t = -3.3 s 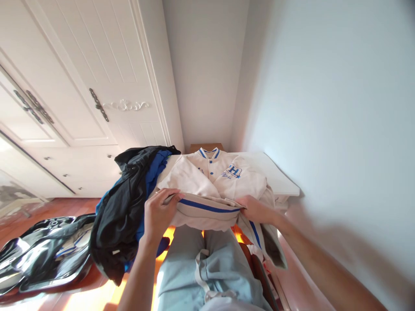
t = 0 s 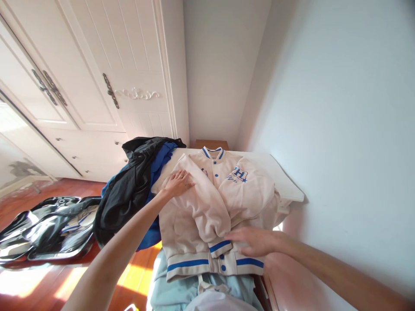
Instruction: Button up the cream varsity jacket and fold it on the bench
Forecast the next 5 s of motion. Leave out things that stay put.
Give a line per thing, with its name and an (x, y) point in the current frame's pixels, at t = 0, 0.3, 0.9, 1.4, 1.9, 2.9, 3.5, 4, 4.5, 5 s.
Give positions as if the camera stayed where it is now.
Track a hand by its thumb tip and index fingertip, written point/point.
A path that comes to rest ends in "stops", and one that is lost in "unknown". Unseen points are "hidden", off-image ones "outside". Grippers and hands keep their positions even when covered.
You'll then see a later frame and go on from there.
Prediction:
cream varsity jacket: (214, 212) (211, 210) (212, 200) (213, 193) (212, 192) (211, 188) stops
left hand: (193, 183)/(189, 173) (193, 179)/(190, 170) (193, 167)/(190, 160) (192, 164)/(190, 158) (195, 184)/(195, 172) (188, 167)/(187, 166) (196, 179)/(195, 172) (190, 168)/(189, 164) (201, 168)/(200, 165) (225, 183)/(225, 175)

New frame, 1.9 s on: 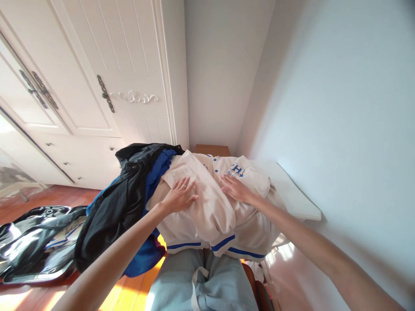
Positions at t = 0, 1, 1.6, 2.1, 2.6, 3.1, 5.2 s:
left hand: (197, 198)/(197, 184) (189, 178)/(187, 176) (198, 192)/(197, 183) (191, 179)/(190, 174) (203, 179)/(202, 174) (232, 198)/(230, 187) (180, 259)/(181, 249)
right hand: (221, 188)/(218, 177) (233, 182)/(232, 173) (203, 199)/(199, 187) (203, 211)/(197, 194) (223, 223)/(212, 209) (261, 186)/(257, 180) (231, 241)/(227, 247)

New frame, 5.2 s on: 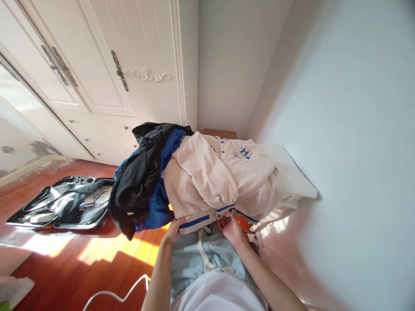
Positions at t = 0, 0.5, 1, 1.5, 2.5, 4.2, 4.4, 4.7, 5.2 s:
cream varsity jacket: (219, 180) (219, 185) (222, 184) (223, 182) (221, 177) (220, 169) (217, 168) (217, 163) (220, 158)
right hand: (231, 209)/(227, 214) (242, 217)/(237, 215) (248, 223)/(246, 220) (241, 235)/(236, 198) (239, 199)/(221, 191) (247, 152)/(232, 151) (253, 166)/(237, 163) (264, 152)/(250, 161) (236, 131)/(229, 133)

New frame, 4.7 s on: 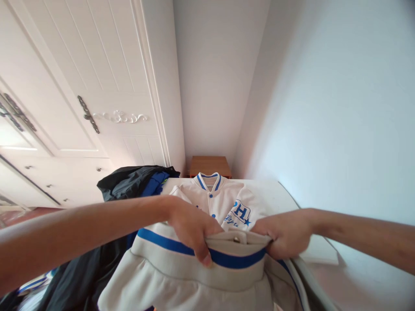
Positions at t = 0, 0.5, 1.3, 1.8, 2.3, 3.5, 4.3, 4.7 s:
cream varsity jacket: (207, 251) (212, 209) (212, 222) (215, 227) (215, 229) (218, 226) (214, 223) (220, 221)
left hand: (206, 273)/(217, 270) (205, 177)/(209, 178) (203, 188)/(201, 186) (204, 186)/(201, 189) (204, 182)/(201, 186) (176, 180)/(170, 187) (175, 198)/(166, 204) (158, 220)/(151, 227)
right hand: (275, 254)/(256, 272) (228, 176)/(220, 178) (227, 190)/(221, 190) (230, 189)/(227, 188) (229, 186)/(231, 183) (261, 178)/(260, 179) (254, 185)/(258, 187) (275, 223)/(279, 221)

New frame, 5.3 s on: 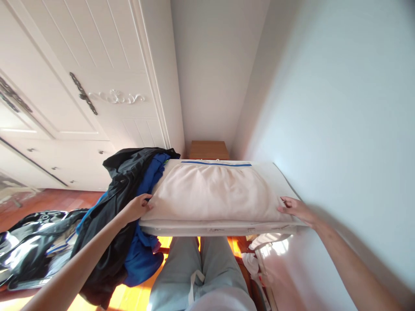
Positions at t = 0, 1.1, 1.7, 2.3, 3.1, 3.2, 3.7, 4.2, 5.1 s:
left hand: (154, 205)/(153, 199) (203, 172)/(203, 167) (190, 162)/(190, 163) (189, 161)/(187, 161) (195, 166)/(194, 162) (193, 166)/(193, 163) (187, 162)/(188, 162) (191, 176)/(192, 168) (178, 178)/(179, 172)
right hand: (277, 206)/(277, 201) (217, 171)/(217, 165) (228, 160)/(226, 161) (227, 160)/(226, 162) (208, 167)/(206, 163) (210, 167)/(208, 163) (214, 164)/(215, 161) (200, 180)/(197, 171) (242, 168)/(241, 164)

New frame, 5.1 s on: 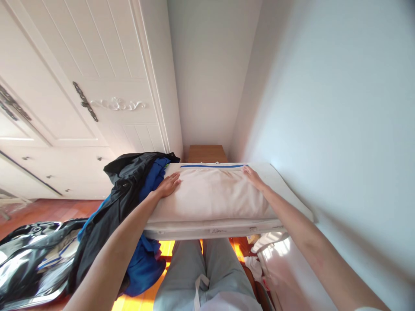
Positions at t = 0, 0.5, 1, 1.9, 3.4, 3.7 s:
left hand: (180, 181)/(180, 176) (168, 203)/(162, 196) (157, 208)/(155, 206) (202, 217)/(201, 199) (194, 177)/(191, 171) (189, 177)/(187, 173)
right hand: (242, 169)/(240, 166) (275, 203)/(282, 198) (278, 203)/(287, 209) (229, 207)/(224, 195) (215, 178)/(214, 171) (217, 178)/(217, 172)

